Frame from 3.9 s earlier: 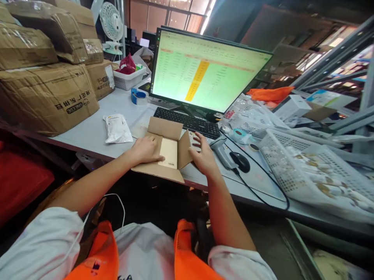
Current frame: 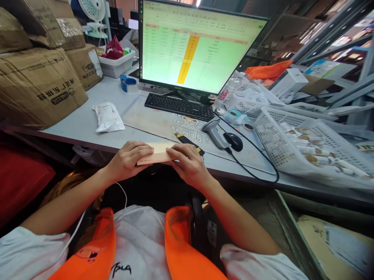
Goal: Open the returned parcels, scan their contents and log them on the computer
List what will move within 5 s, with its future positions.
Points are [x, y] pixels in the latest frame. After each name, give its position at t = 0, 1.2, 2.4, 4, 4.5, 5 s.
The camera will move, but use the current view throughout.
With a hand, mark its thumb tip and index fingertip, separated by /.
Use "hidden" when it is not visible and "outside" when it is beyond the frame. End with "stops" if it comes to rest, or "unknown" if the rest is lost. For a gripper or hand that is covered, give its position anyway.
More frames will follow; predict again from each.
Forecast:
flat cream beauty product box: [157, 153] [155, 152] [137, 129] stops
grey barcode scanner: [216, 133] [216, 133] [212, 120] [222, 131] stops
left hand: [151, 163]/[155, 151] [152, 173]/[151, 159] [123, 113]/[122, 112] [129, 122]/[126, 118] stops
right hand: [171, 159]/[165, 150] [159, 171]/[162, 164] [207, 129]/[213, 131] [194, 114]/[194, 112] [195, 113]/[186, 66] unknown

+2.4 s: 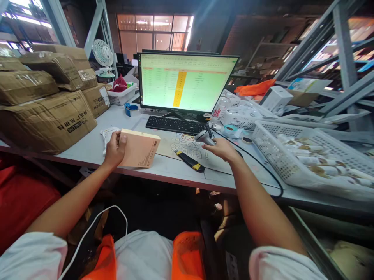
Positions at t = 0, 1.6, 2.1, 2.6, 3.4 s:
grey barcode scanner: [206, 138] [217, 148] stops
left hand: [125, 136]/[124, 136] [131, 143]/[128, 140] stops
right hand: [203, 146]/[209, 147] [191, 133]/[191, 130] [177, 137]/[165, 107] unknown

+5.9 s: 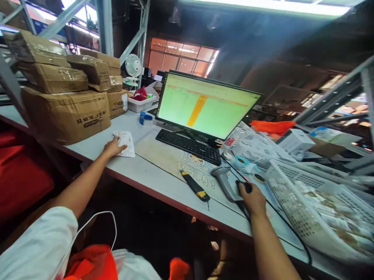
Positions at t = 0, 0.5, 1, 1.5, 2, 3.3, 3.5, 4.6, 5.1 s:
white plastic mailer bag: [124, 144] [148, 156] [149, 155] [159, 165] [159, 165] [151, 162] [151, 162] [178, 151] [179, 143]
grey barcode scanner: [226, 183] [226, 183] [226, 183] [222, 174] [202, 185] hidden hidden [227, 182] [227, 182]
left hand: [127, 146]/[118, 138] [145, 158]/[152, 148] [144, 157]/[143, 151] [157, 154]/[153, 158] [158, 156]/[154, 159] [142, 159]/[138, 163] [141, 159]/[138, 163] [174, 141]/[170, 141] [170, 144]/[167, 141]
right hand: [239, 183]/[243, 182] [242, 184]/[245, 182] [242, 182]/[247, 179] [215, 176]/[225, 181] [202, 193]/[204, 195] [204, 154]/[205, 152] [201, 154]/[202, 151] [183, 149]/[182, 145] [189, 144]/[187, 148]

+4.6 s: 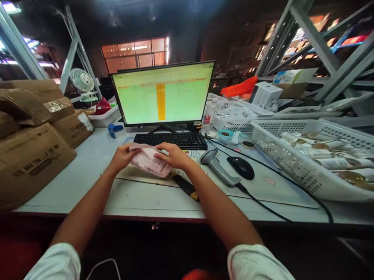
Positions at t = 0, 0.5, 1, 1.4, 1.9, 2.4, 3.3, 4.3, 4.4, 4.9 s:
white plastic mailer bag: [150, 160] [150, 150] [139, 159] [141, 166] [137, 168] [122, 167] [113, 170] [111, 174] [112, 176] [115, 181]
black and yellow utility knife: [186, 187] [186, 187] [186, 187] [188, 187] [190, 188] [171, 149] [161, 150] [186, 171] stops
left hand: [140, 151]/[139, 151] [139, 155]/[138, 151] [124, 148]/[130, 150] [138, 154]/[143, 148] [131, 147]/[134, 150] [112, 151]/[116, 152] [108, 157]/[110, 154] [108, 152]/[105, 148] [115, 156]/[112, 149] [116, 167]/[119, 169]
right hand: [154, 155]/[153, 151] [159, 146]/[161, 151] [146, 160]/[150, 164] [135, 170]/[133, 168] [176, 180]/[181, 169] [162, 153]/[155, 147] [140, 153]/[142, 144] [113, 154]/[126, 160] [112, 152]/[126, 159] [123, 145]/[130, 154]

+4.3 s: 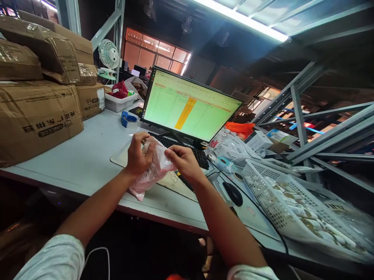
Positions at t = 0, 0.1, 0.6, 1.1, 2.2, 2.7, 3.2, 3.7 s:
white plastic mailer bag: [151, 167] [152, 170] [151, 171] [151, 175] [155, 138] [187, 146] [277, 191] hidden
bunch of green-handled spoons: hidden hidden hidden hidden [139, 164] [152, 170] [148, 167] [143, 166]
left hand: [153, 145]/[151, 140] [160, 151]/[160, 145] [164, 164]/[164, 166] [156, 189]/[153, 182] [135, 157]/[138, 158] [145, 170]/[138, 159] [148, 178]/[150, 168] [260, 260]/[251, 221]
right hand: [163, 150]/[165, 158] [165, 148]/[167, 157] [168, 144]/[170, 154] [165, 152]/[162, 155] [166, 119]/[169, 134] [196, 128]/[201, 140] [348, 172]/[311, 175] unknown

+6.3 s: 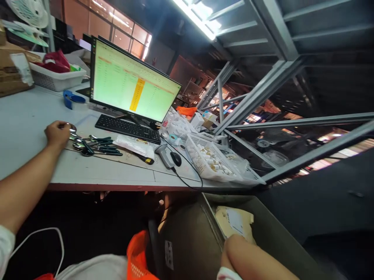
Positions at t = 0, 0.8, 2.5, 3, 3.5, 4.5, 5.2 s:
bunch of green-handled spoons: [95, 145] [95, 145] [95, 145] [95, 145] [93, 137] [108, 140] [109, 137]

